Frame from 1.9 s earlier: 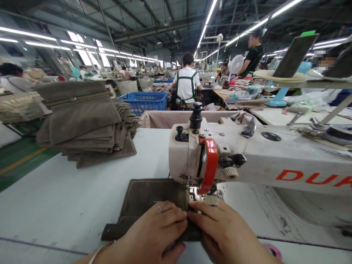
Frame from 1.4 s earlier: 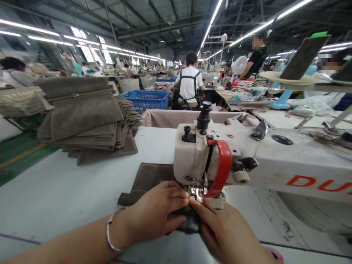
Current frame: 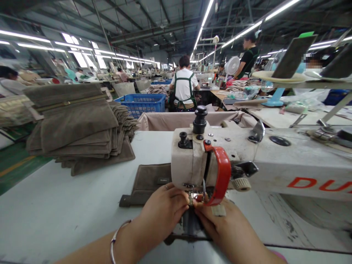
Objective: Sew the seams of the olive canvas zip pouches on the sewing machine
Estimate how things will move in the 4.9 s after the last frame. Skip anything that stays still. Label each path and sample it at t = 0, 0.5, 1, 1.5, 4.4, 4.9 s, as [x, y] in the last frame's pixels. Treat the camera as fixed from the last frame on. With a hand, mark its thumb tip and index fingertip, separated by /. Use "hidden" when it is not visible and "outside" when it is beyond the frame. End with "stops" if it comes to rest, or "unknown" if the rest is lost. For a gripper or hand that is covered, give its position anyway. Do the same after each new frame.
olive canvas zip pouch: [74, 116] [74, 116] [74, 116] [74, 116] hidden outside

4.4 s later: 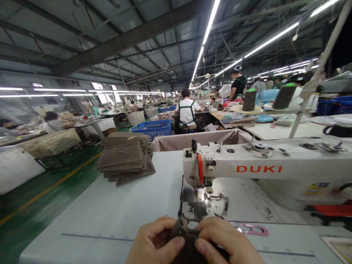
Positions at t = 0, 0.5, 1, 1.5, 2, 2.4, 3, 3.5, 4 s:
olive canvas zip pouch: [188, 246] [175, 245] [166, 245] [179, 207] [175, 203] [175, 198] [176, 199] [176, 196] [177, 196]

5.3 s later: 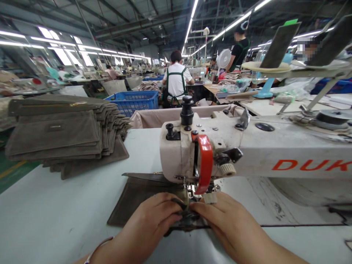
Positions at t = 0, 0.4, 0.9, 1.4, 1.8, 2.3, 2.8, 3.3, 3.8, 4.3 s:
olive canvas zip pouch: [149, 201] [149, 201] [149, 202] [154, 203] [152, 202] [153, 188] [155, 183] [156, 174] [155, 172] [172, 233]
left hand: [178, 215]/[187, 214] [178, 215]/[189, 212] [182, 227]/[187, 228] [181, 236]/[192, 229] [186, 236]/[193, 230] [182, 221]/[190, 218] [181, 212]/[188, 209] [182, 191]/[185, 195] [183, 185]/[188, 184] [179, 205]/[192, 201]
right hand: [208, 216]/[192, 212] [208, 216]/[192, 212] [238, 210]/[223, 202] [198, 250]/[186, 237] [200, 235]/[191, 234] [199, 225]/[185, 222] [206, 220]/[186, 210] [202, 213]/[187, 197] [201, 214]/[187, 199] [205, 221]/[185, 201]

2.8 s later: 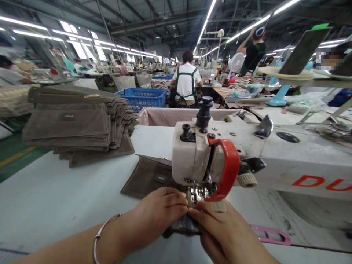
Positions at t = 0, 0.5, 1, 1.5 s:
olive canvas zip pouch: [158, 182] [159, 172] [159, 170] [172, 235]
left hand: [183, 214]/[190, 212] [184, 193]/[188, 197] [186, 187]/[191, 186] [181, 207]/[195, 204]
right hand: [208, 226]/[188, 214] [204, 218]/[189, 199] [203, 219]/[190, 202] [207, 226]/[188, 203]

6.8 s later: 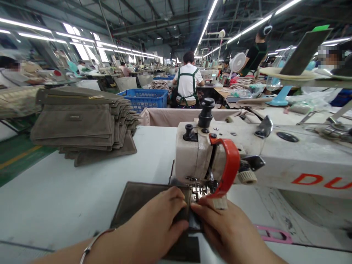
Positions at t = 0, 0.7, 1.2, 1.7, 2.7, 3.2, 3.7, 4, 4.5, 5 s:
olive canvas zip pouch: [153, 216] [152, 223] [152, 224] [154, 221] [161, 184] [156, 188] [156, 180] stops
left hand: [187, 219]/[193, 205] [181, 240]/[188, 234] outside/[184, 247] [190, 255]/[194, 242] [178, 208]/[186, 202] [190, 211]/[196, 213] [189, 195]/[192, 201] [187, 193]/[192, 199] stops
right hand: [207, 216]/[193, 208] [202, 224]/[192, 229] [202, 229]/[198, 236] [208, 221]/[191, 219] [212, 206]/[206, 204] [201, 215]/[190, 211] [202, 205]/[191, 200] [201, 201]/[192, 198] [201, 200]/[193, 198] [200, 198]/[191, 197]

